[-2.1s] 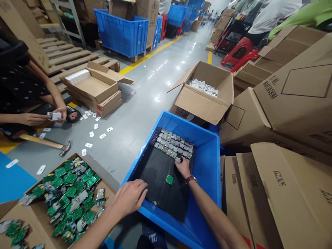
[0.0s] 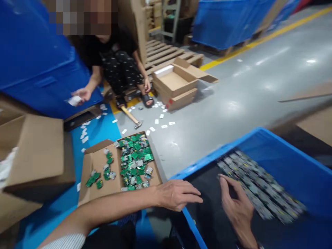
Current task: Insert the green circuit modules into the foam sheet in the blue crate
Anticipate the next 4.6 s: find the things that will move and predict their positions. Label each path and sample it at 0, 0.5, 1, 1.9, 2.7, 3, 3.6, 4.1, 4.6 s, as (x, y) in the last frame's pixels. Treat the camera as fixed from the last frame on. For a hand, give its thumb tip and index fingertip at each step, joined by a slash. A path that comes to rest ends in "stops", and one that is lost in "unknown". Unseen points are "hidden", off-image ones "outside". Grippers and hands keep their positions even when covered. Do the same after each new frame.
green circuit module: hidden hidden hidden (107, 159) (117, 163) (166, 184) (241, 217) (283, 231) (285, 229)
left hand: (187, 197)/(198, 201) (123, 166)/(119, 153) (125, 157)/(127, 149) (123, 158)/(121, 152) (130, 165)/(130, 159) (169, 182)/(176, 166) (201, 206)/(203, 199) (200, 204)/(203, 198) (201, 204)/(203, 199)
right hand: (223, 180)/(220, 175) (166, 165)/(168, 158) unknown

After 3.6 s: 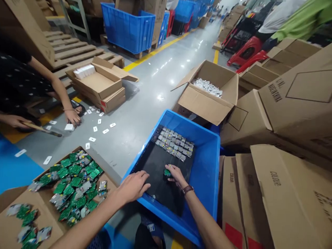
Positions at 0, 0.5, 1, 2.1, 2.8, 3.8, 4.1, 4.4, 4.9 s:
green circuit module: (168, 173) (187, 164) (188, 162) (188, 159) stops
green circuit module: hidden (176, 171) (176, 171) (153, 150) (158, 159) (153, 154) (153, 154) (153, 154) (155, 151)
green circuit module: hidden (166, 181) (166, 181) (166, 181) (166, 181) (158, 157) (161, 158) stops
right hand: (165, 165)/(166, 164) (187, 165)/(187, 160) (187, 162)/(190, 158) (152, 149)/(151, 146) (155, 161)/(157, 157) (152, 158)/(157, 156) (158, 160)/(158, 155) (155, 159)/(154, 150) (155, 152)/(156, 148)

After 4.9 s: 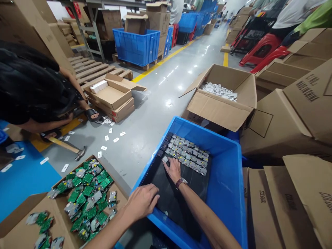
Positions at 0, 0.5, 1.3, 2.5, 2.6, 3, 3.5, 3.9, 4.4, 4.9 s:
green circuit module: (172, 169) (173, 169) (170, 161) stops
green circuit module: hidden hidden hidden hidden hidden (93, 196) (91, 193) (161, 188) (179, 179) (188, 178)
left hand: (157, 195)/(159, 194) (158, 195)/(158, 194) (150, 193)/(155, 186) (103, 203)/(101, 188) (101, 204)/(100, 190) (93, 210)/(96, 194) (91, 189)/(90, 191) (163, 201)/(167, 168) (160, 197)/(161, 187) (161, 195)/(161, 187)
right hand: (165, 161)/(166, 157) (170, 171)/(174, 165) (164, 159)/(165, 156) (125, 180)/(122, 174) (124, 180)/(122, 174) (124, 180)/(122, 174) (125, 181)/(125, 171) (160, 173)/(153, 167) (174, 172)/(177, 172) (182, 176)/(183, 171)

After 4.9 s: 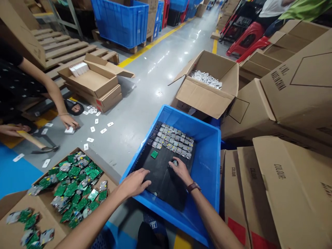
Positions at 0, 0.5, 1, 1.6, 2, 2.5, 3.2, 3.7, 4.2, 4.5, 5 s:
green circuit module: (175, 163) (166, 154) (164, 149) stops
green circuit module: (154, 154) (154, 154) (154, 154) (154, 154) (154, 154) (154, 154) (154, 154) (154, 154) (154, 154) (154, 154) (160, 157)
right hand: (169, 161)/(171, 156) (164, 157)/(163, 149) (163, 150)/(163, 147) (171, 154)/(170, 152) (168, 154)/(169, 150) (167, 154)/(168, 148) (174, 155)/(174, 153) (172, 157)/(174, 153) (173, 159)/(173, 152) (173, 157)/(172, 151) (158, 158)/(156, 154)

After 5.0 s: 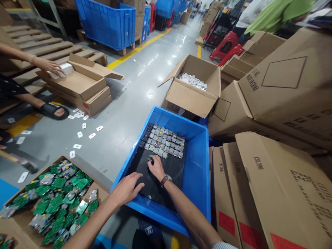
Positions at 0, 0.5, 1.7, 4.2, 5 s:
green circuit module: (151, 160) (171, 159) hidden hidden hidden
left hand: (142, 182)/(144, 176) (141, 182)/(142, 176) (71, 230)/(61, 217) (144, 187)/(139, 179) (140, 184)/(140, 180)
right hand: (150, 160)/(148, 156) (169, 160)/(172, 156) (116, 203)/(112, 190) unknown

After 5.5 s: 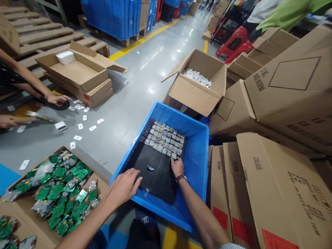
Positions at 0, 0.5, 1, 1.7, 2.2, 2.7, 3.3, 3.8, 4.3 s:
green circuit module: (150, 167) (150, 167) (150, 167) (150, 167) (148, 165) (139, 149) (139, 147) hidden hidden
left hand: (140, 176)/(141, 172) (140, 176)/(140, 173) (140, 176)/(140, 173) (140, 176)/(140, 173) (140, 176)/(140, 173) (140, 176)/(140, 174) (139, 176)/(139, 176) (105, 183)/(110, 177) (77, 219)/(73, 210)
right hand: (172, 158)/(175, 156) (175, 161)/(179, 156) (178, 160)/(179, 156) (177, 161)/(178, 155) (144, 166)/(143, 160) (142, 151)/(142, 145) (138, 148)/(140, 144) (135, 195)/(134, 185) (133, 211)/(136, 195)

